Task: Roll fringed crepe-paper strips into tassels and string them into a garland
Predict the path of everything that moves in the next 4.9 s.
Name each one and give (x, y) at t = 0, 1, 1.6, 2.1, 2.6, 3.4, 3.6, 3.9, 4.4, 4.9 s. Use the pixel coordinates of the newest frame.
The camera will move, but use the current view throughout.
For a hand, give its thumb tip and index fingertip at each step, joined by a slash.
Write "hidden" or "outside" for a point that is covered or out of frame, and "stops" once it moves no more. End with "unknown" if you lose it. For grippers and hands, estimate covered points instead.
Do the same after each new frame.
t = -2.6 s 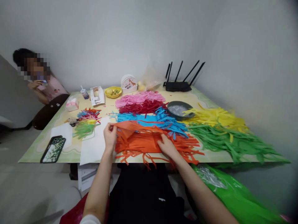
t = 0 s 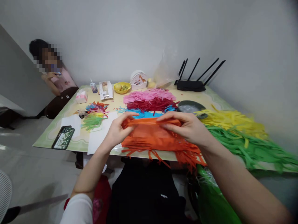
orange fringed crepe-paper strip: (149, 131) (150, 135) (157, 134) (156, 131) (154, 130) (154, 129) (153, 129) (152, 130) (152, 130) (151, 133)
left hand: (137, 126)/(138, 116) (142, 131)/(136, 135) (150, 128)/(144, 132) (135, 131)/(143, 133) (143, 129)/(144, 121) (139, 129)/(143, 130) (140, 130)/(141, 132) (141, 131)/(141, 126) (139, 132)/(143, 129) (138, 136)/(141, 138)
right hand: (161, 125)/(157, 123) (159, 129)/(157, 126) (167, 127)/(169, 130) (175, 128)/(173, 135) (167, 130)/(166, 126) (167, 130)/(165, 131) (167, 130)/(163, 130) (165, 132)/(162, 127) (165, 131)/(160, 130) (164, 133)/(161, 136)

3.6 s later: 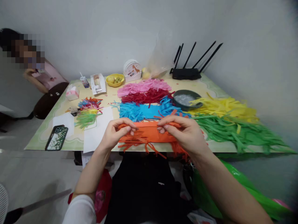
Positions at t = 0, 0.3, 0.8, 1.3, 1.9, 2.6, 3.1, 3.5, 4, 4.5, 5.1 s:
orange fringed crepe-paper strip: (147, 125) (146, 126) (146, 126) (145, 129) (142, 127) (148, 125) (151, 143) (153, 149) (155, 158) (144, 153) (143, 150)
left hand: (133, 127)/(134, 129) (135, 128)/(134, 123) (132, 129)/(136, 126) (131, 134)/(135, 135) (136, 133)/(141, 135) (144, 120)/(145, 116) (146, 134)/(149, 140) unknown
right hand: (161, 125)/(157, 126) (160, 127)/(156, 122) (159, 127)/(153, 125) (158, 129)/(155, 132) (149, 136)/(142, 130) (147, 118)/(145, 119) (179, 88)/(178, 91) (175, 97)/(176, 96) (184, 94)/(185, 96) (178, 124)/(182, 125) (176, 94)/(176, 95)

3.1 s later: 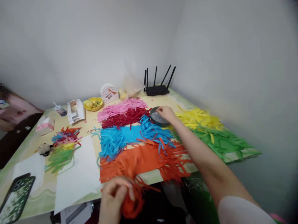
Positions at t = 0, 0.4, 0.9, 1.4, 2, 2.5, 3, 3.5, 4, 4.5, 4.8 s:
orange fringed crepe-paper strip: (132, 196) (136, 205) (141, 215) (125, 215) (125, 205) (116, 201) (104, 215) (100, 218) outside outside outside
right hand: (153, 112)/(153, 113) (153, 117)/(154, 115) (160, 114)/(161, 115) (161, 150)/(165, 151) (153, 115)/(154, 115) (131, 163)/(130, 161) (111, 180)/(107, 180) (108, 185)/(102, 182) (105, 189)/(101, 189) (105, 192)/(106, 192) (101, 190)/(103, 187)

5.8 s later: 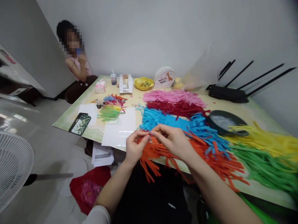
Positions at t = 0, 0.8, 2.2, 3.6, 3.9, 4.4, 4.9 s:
orange fringed crepe-paper strip: (149, 156) (95, 123) (106, 123) stops
blue fringed crepe-paper strip: (177, 123) (177, 123) (172, 111) (181, 130) (186, 132) (189, 140) (188, 137)
left hand: (150, 136)/(148, 135) (112, 120)/(114, 119) (164, 102)/(166, 101) (170, 128)/(165, 130) (173, 128)/(168, 129) (161, 134)/(167, 138) (175, 136)/(173, 121)
right hand: (151, 131)/(153, 138) (176, 131)/(172, 132) (177, 117)/(176, 113) (198, 132)/(200, 136) (212, 133)/(209, 134) (226, 150)/(214, 152) (213, 142)/(207, 134)

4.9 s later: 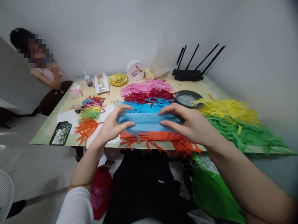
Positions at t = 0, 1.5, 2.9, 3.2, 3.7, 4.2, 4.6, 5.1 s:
blue fringed crepe-paper strip: (147, 122) (146, 122) (144, 125) (145, 123) (144, 124) (145, 131) (148, 130) (151, 127)
left hand: (136, 123)/(133, 112) (133, 124)/(132, 121) (134, 127)/(133, 127) (134, 126)/(134, 126) (132, 126)/(134, 126) (138, 132)/(143, 130) (138, 130)/(141, 131) (143, 122)/(149, 119)
right hand: (161, 121)/(157, 116) (157, 123)/(154, 117) (155, 125)/(152, 121) (156, 123)/(154, 123) (156, 124)/(153, 126) (159, 131)/(152, 136) (154, 133)/(144, 124) (149, 122)/(146, 123)

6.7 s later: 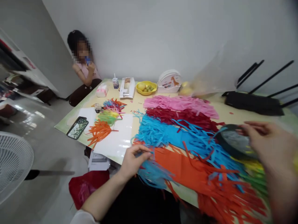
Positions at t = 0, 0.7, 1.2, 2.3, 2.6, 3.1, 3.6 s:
blue fringed crepe-paper strip: (153, 172) (132, 173) (132, 176) (130, 176) (131, 171) (82, 133) (102, 123)
left hand: (153, 154)/(153, 154) (142, 157)/(144, 159) (141, 167)/(144, 168) (143, 170)/(140, 162) (139, 159)/(138, 157) (90, 133)/(91, 130) (117, 128)/(117, 125)

